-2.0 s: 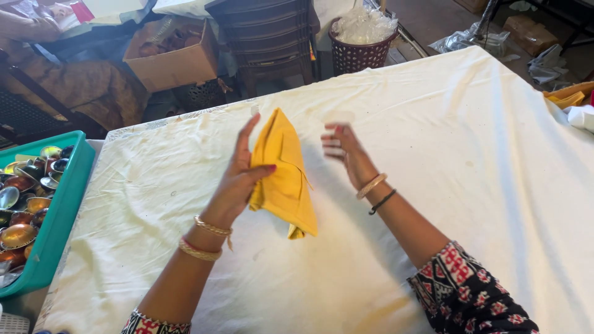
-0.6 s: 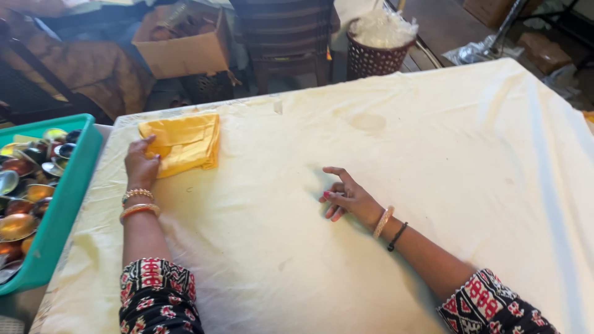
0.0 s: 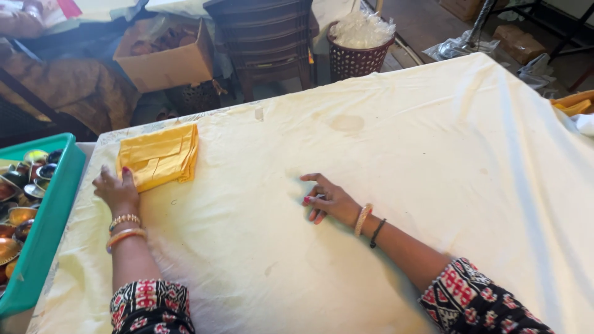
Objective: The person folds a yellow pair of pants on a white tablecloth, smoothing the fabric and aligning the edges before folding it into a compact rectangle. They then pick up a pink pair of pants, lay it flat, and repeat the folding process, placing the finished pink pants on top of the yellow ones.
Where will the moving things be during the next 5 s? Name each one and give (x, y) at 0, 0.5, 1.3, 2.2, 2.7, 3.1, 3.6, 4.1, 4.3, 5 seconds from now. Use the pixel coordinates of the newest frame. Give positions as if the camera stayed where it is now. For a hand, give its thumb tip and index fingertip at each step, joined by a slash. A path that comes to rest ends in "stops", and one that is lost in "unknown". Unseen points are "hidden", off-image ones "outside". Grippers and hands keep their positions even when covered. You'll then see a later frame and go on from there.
pink pants: hidden outside outside outside outside outside outside outside outside (481, 179)
crumpled yellow and white garments: (575, 111) (575, 111) outside outside outside outside outside outside outside outside
left hand: (129, 170)/(107, 164) (215, 200)/(188, 187) (413, 282)/(412, 234) (408, 270)/(412, 229) (499, 260)/(491, 240) (564, 239)/(556, 222) outside outside outside (394, 118)/(409, 118)
right hand: (308, 198)/(302, 178) (321, 194)/(315, 184) outside outside outside outside outside outside outside outside

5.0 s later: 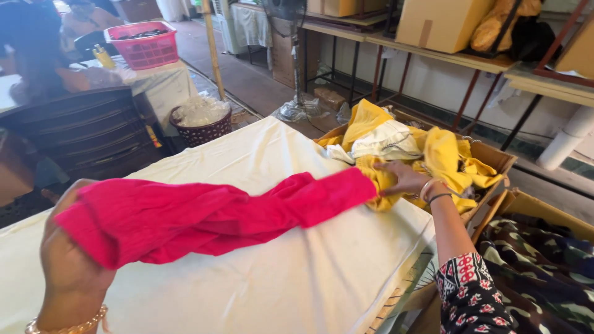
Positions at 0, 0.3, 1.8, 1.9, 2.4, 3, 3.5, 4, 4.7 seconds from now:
pink pants: (218, 218) (220, 248) (161, 287) (141, 287) (155, 283) (153, 281) (181, 277) (163, 283) (148, 291)
crumpled yellow and white garments: (413, 156) (405, 163) (319, 166) stops
left hand: (89, 201)/(108, 197) (68, 270)/(80, 247) outside outside outside outside outside/(10, 330) outside/(45, 330) outside
right hand: (383, 191)/(377, 166) (409, 157)/(410, 149) (265, 200)/(265, 188) (263, 191)/(261, 183) (269, 186)/(264, 183) (281, 197)/(273, 191) (280, 199)/(273, 196) (280, 190)/(276, 185) (273, 155)/(276, 153)

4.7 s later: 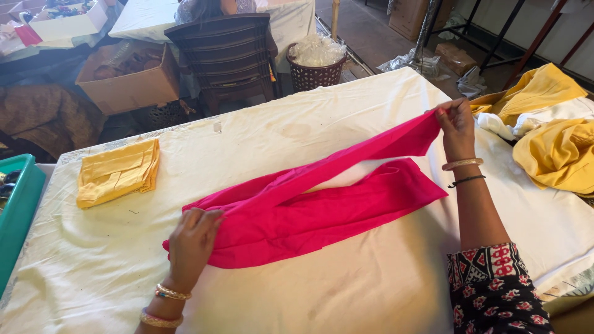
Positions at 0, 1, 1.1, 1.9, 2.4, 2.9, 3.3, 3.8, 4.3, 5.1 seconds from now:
pink pants: (302, 209) (281, 226) (280, 227) (284, 232) (278, 233) (294, 221) (287, 212) (281, 216) (275, 217) (279, 220)
left hand: (221, 221)/(220, 212) (173, 203)/(169, 206) (185, 203)/(178, 208) (198, 204)/(192, 204) (249, 239)/(247, 222) (239, 233)/(231, 219) (225, 238)/(218, 220) (191, 225)/(185, 219) (171, 214)/(169, 215) (180, 225)/(172, 219)
right hand: (437, 110)/(443, 108) (388, 126)/(386, 122) (376, 133)/(375, 129) (391, 145)/(396, 137) (401, 221)/(398, 213) (409, 128)/(412, 124) (394, 105)/(391, 102) (379, 124)/(379, 114) (388, 135)/(382, 127) (386, 155)/(379, 147)

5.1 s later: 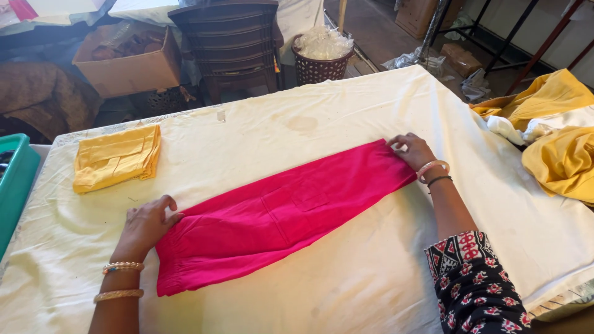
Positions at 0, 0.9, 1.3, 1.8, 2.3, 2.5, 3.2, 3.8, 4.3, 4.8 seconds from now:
pink pants: (283, 215) (280, 210) (278, 209) (280, 211) (284, 213) (284, 212) (249, 186) (276, 214) (274, 192) (271, 148)
left hand: (180, 216)/(172, 209) (211, 252)/(202, 222) (198, 261)/(207, 250) (207, 283)/(205, 265) (189, 285)/(193, 263) (183, 280)/(185, 264) (61, 245)/(60, 238) (98, 230)/(95, 229) (106, 217)/(100, 210) (107, 199)/(100, 193)
right hand: (395, 153)/(388, 145) (368, 158)/(368, 152) (318, 241)/(313, 224) (345, 203)/(333, 197) (370, 212)/(369, 193) (376, 205)/(369, 184) (447, 117)/(448, 114) (444, 111)/(444, 97) (440, 117)/(436, 105) (433, 109)/(432, 111)

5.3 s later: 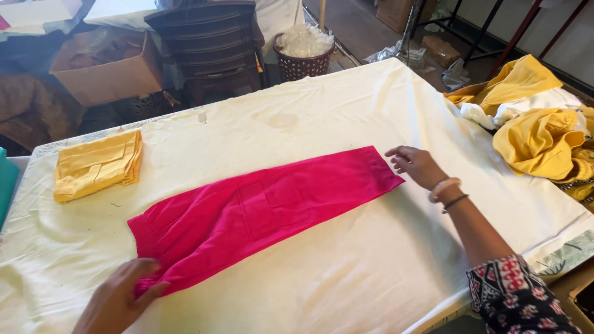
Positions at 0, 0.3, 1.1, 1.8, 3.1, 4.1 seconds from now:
pink pants: (265, 212) (262, 207) (267, 205) (270, 202) (271, 206) (248, 215)
left hand: (162, 280)/(153, 265) (181, 278)/(183, 257) (171, 277)/(185, 253) (238, 228)/(224, 198) (167, 224)/(153, 205) (265, 170)/(269, 168)
right hand: (395, 160)/(387, 156) (372, 166)/(375, 149) (388, 141)/(380, 139) (326, 177)/(321, 154) (365, 157)/(353, 141) (322, 153)/(318, 139)

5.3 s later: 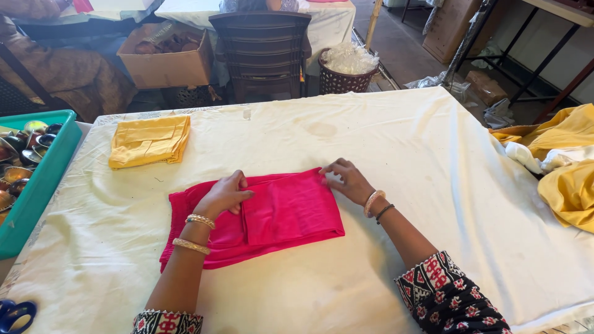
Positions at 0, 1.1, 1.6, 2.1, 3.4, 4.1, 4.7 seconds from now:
left hand: (254, 195)/(247, 186) (312, 250)/(320, 210) (311, 254)/(317, 218) (309, 255)/(317, 219) (260, 193)/(237, 182) (254, 195)/(259, 174) (304, 223)/(295, 190)
right hand: (323, 182)/(321, 173) (331, 180)/(321, 172) (356, 158)/(361, 148) (322, 181)/(323, 179) (345, 199)/(346, 198) (311, 193)/(316, 170) (317, 191)/(325, 164)

